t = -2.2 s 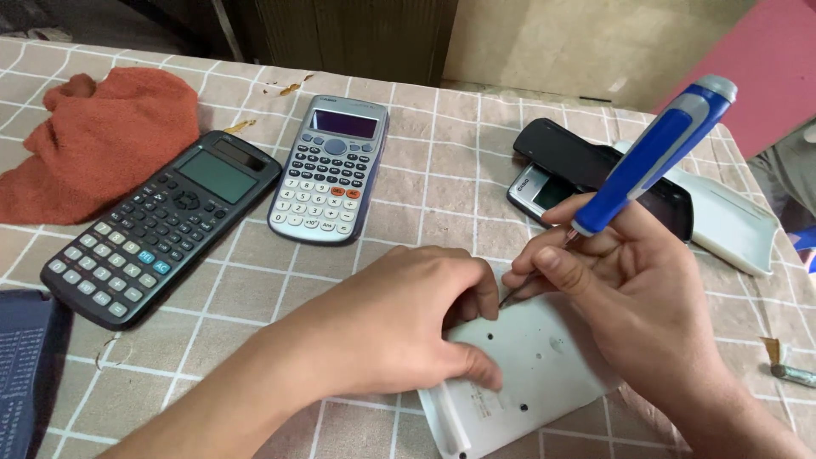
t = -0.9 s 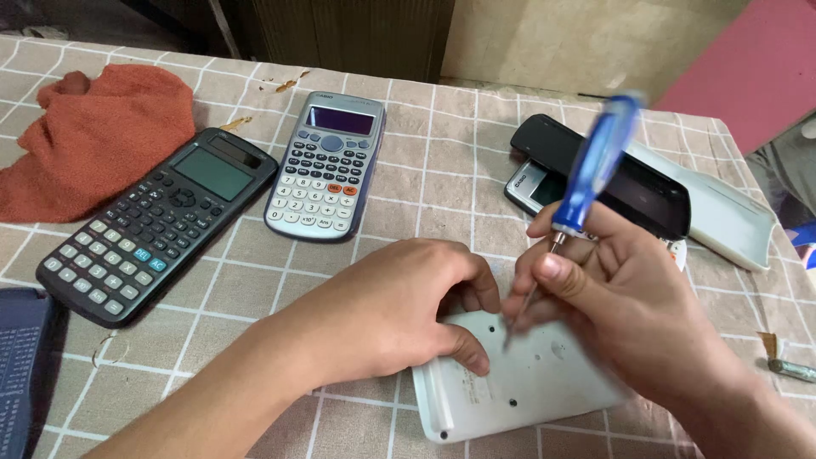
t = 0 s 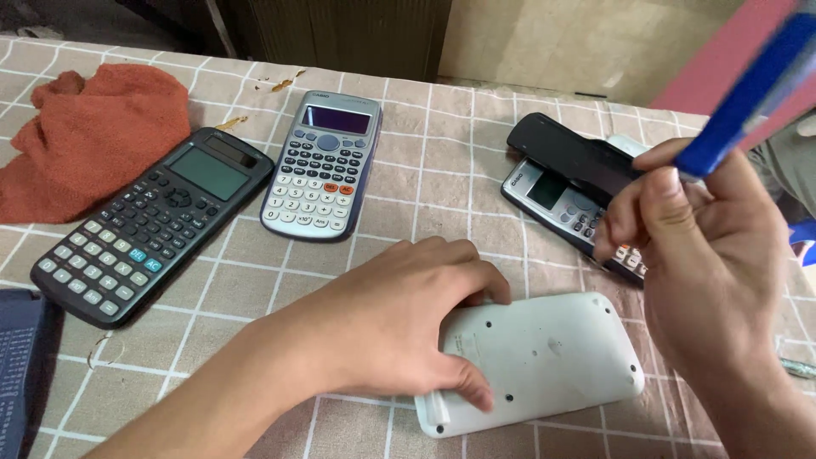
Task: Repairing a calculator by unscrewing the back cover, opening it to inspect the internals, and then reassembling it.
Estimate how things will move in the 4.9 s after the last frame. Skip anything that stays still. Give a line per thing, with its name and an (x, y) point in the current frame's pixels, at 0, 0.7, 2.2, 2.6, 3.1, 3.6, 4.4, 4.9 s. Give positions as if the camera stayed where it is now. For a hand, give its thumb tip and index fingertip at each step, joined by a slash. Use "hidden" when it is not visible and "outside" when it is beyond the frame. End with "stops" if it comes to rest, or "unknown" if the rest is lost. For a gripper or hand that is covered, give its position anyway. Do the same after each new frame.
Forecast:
blue and grey screwdriver: (727, 128) (530, 231) (574, 192) (534, 208) (522, 217) (527, 211) (518, 219) (597, 163)
black Casio calculator with white back: (528, 361) (503, 319) (514, 254) (511, 266) (516, 268) (517, 260) (510, 268) (508, 221)
left hand: (491, 415)/(503, 310) (462, 331)/(449, 266) (436, 256)/(437, 238) (434, 264)/(443, 259) (445, 256)/(463, 253) (450, 249)/(460, 178) (459, 213)/(444, 192) (417, 156)/(409, 160)
right hand: (653, 170)/(639, 169) (510, 347)/(524, 274) (510, 297)/(550, 257) (509, 318)/(516, 233) (509, 310)/(561, 291) (519, 306)/(579, 286) (493, 328)/(581, 298) (539, 292)/(547, 179)

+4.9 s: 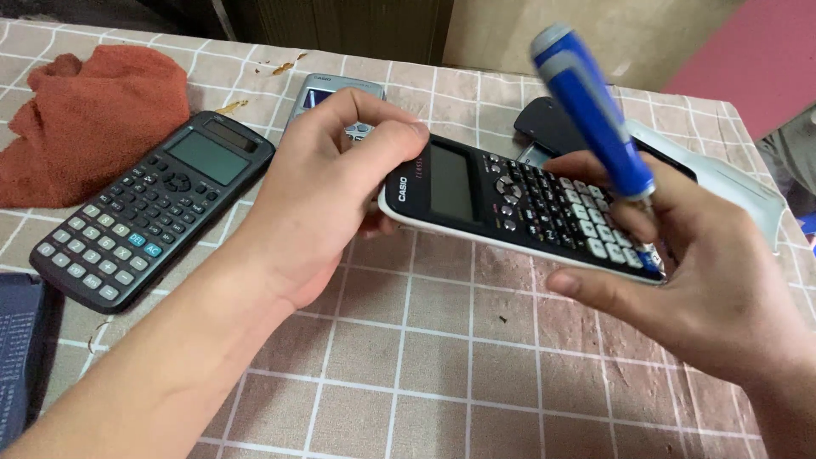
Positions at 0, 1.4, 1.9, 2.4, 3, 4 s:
blue and grey screwdriver: (609, 143) (613, 133) (616, 133) (609, 138) (682, 145) (669, 165)
black Casio calculator with white back: (516, 204) (539, 198) (545, 197) (546, 205) (519, 111) (511, 201)
tiny black screw: (504, 321) (504, 321) (504, 321) (504, 321) (504, 321) (563, 337)
left hand: (422, 135)/(414, 140) (423, 130)/(454, 178) (425, 127)/(425, 198) (458, 150)/(397, 206) (391, 105)/(401, 72) (434, 167)/(437, 148)
right hand: (547, 277)/(557, 161) (629, 162)/(563, 198) (632, 160)/(561, 203) (628, 163)/(555, 223) (712, 158)/(602, 224) (564, 346)/(690, 303)

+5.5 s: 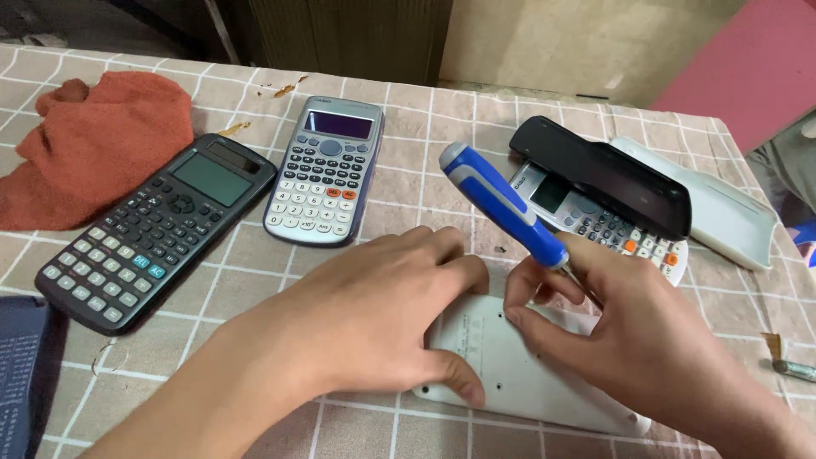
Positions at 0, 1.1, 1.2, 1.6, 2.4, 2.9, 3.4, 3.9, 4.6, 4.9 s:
blue and grey screwdriver: (525, 227) (668, 150) (673, 153) (682, 159) (614, 181) (609, 192) (613, 211) (631, 232) (585, 227) (635, 284)
left hand: (485, 414)/(471, 298) (492, 327)/(502, 325) (494, 329)/(496, 325) (488, 333)/(489, 311) (485, 347)/(478, 316) (485, 346)/(478, 314) (486, 343)/(475, 319) (535, 320)/(554, 235) (535, 289)/(570, 232) (581, 351)/(591, 292)
right hand: (519, 313)/(520, 314) (659, 207)/(659, 250) (660, 200)/(658, 251) (566, 239)/(559, 246) (506, 300)/(509, 314) (504, 303)/(507, 317) (495, 311)/(500, 315) (491, 306)/(532, 323) (502, 321)/(495, 304) (503, 327)/(522, 309)

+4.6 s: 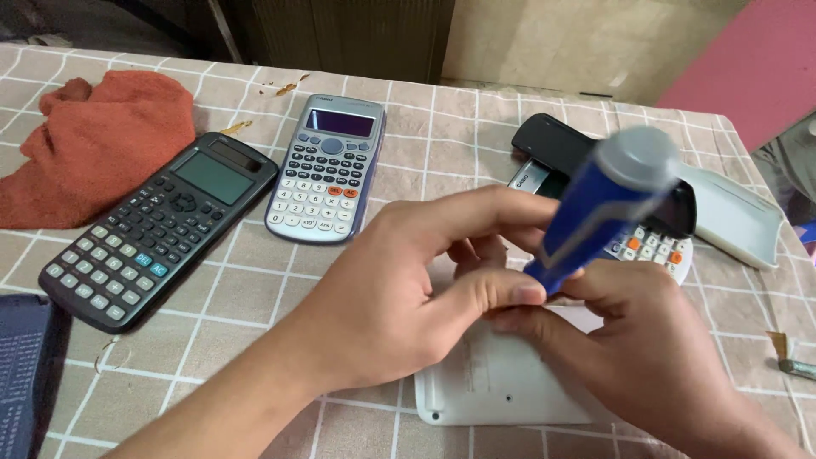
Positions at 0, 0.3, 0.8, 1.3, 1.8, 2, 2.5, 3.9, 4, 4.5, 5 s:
blue and grey screwdriver: (589, 223) (640, 281) (611, 247) (603, 235) (619, 265) (608, 244) (628, 279) (594, 268) (585, 291) (587, 281) (663, 224)
black Casio calculator with white back: (530, 365) (529, 366) (532, 364) (532, 365) (534, 366) (533, 366) (536, 367) (538, 368) (538, 368) (555, 344) (553, 341)
left hand: (539, 286)/(574, 228) (585, 348)/(595, 289) (574, 339)/(587, 248) (561, 295)/(581, 262) (582, 329)/(594, 279) (567, 298)/(588, 256) (594, 348)/(597, 283) (603, 367)/(602, 263) (608, 361)/(614, 284) (563, 296)/(595, 291) (512, 318)/(516, 281)
right hand: (505, 319)/(499, 301) (506, 325)/(526, 307) (518, 317)/(528, 285) (515, 333)/(512, 326) (492, 328)/(508, 345) (530, 318)/(523, 288) (515, 312)/(529, 330) (510, 331)/(530, 308) (537, 334)/(531, 334) (557, 301)/(596, 321) (526, 288)/(570, 277)

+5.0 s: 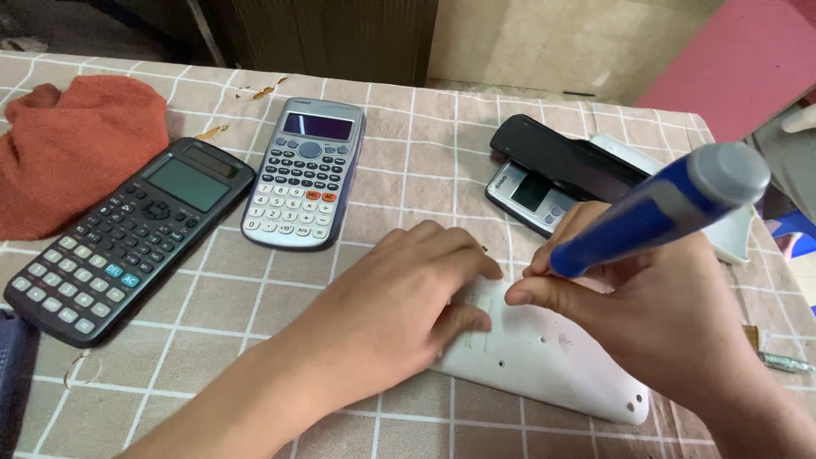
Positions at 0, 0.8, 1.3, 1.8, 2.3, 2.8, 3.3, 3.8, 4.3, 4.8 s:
blue and grey screwdriver: (634, 223) (615, 207) (613, 227) (619, 206) (629, 219) (648, 131) (696, 183) (545, 310) (733, 209) (687, 188)
left hand: (490, 320)/(495, 282) (491, 343)/(493, 291) (489, 344)/(491, 293) (492, 345)/(486, 300) (492, 346)/(489, 288) (487, 348)/(506, 298) (481, 323)/(481, 313) (356, 235)/(406, 226) (373, 241)/(379, 251) (440, 282)/(431, 292)
right hand: (504, 290)/(546, 278) (519, 282)/(506, 286) (503, 297)/(508, 296) (525, 287)/(501, 302) (506, 293)/(512, 299) (524, 255)/(541, 241) (539, 236)/(532, 243) (555, 220)/(543, 198) (599, 199)/(567, 207) (533, 246)/(542, 224)

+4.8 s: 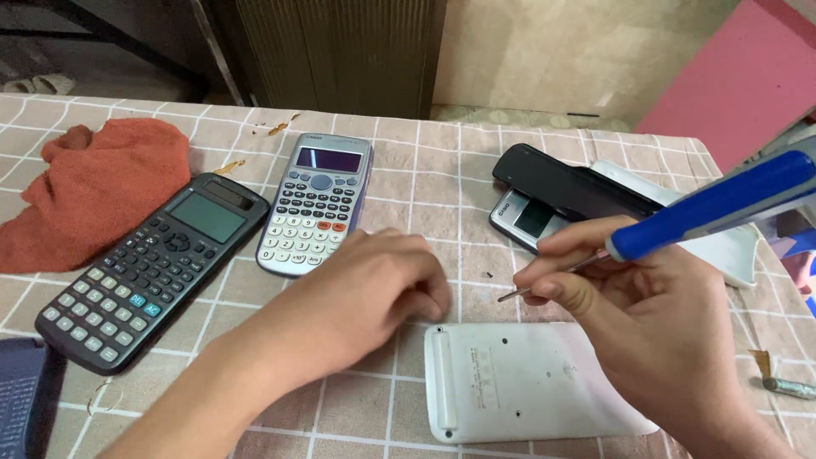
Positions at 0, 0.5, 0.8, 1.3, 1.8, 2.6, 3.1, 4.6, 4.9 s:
blue and grey screwdriver: (682, 219) (678, 231) (674, 230) (672, 230) (664, 227) (662, 228) (658, 227) (611, 240) (597, 237)
black Casio calculator with white back: (538, 380) (538, 380) (538, 380) (538, 380) (538, 380) (538, 380) (538, 380) (530, 401) (531, 400)
tiny black screw: hidden hidden hidden (439, 328) (434, 318) hidden hidden (464, 348) (464, 348)
left hand: (446, 309)/(438, 319) (437, 313)/(443, 332) (441, 317)/(435, 331) (430, 313)/(440, 329) (424, 306)/(438, 316) (442, 312)/(447, 330) (439, 313)/(443, 330) (466, 394)/(475, 331) (465, 392)/(471, 325)
right hand: (536, 274)/(544, 253) (527, 285)/(540, 264) (525, 285)/(535, 270) (526, 283)/(533, 267) (518, 292)/(520, 270) (516, 299)/(519, 275) (514, 301)/(517, 277) (491, 314)/(500, 305) (485, 318)/(492, 301)

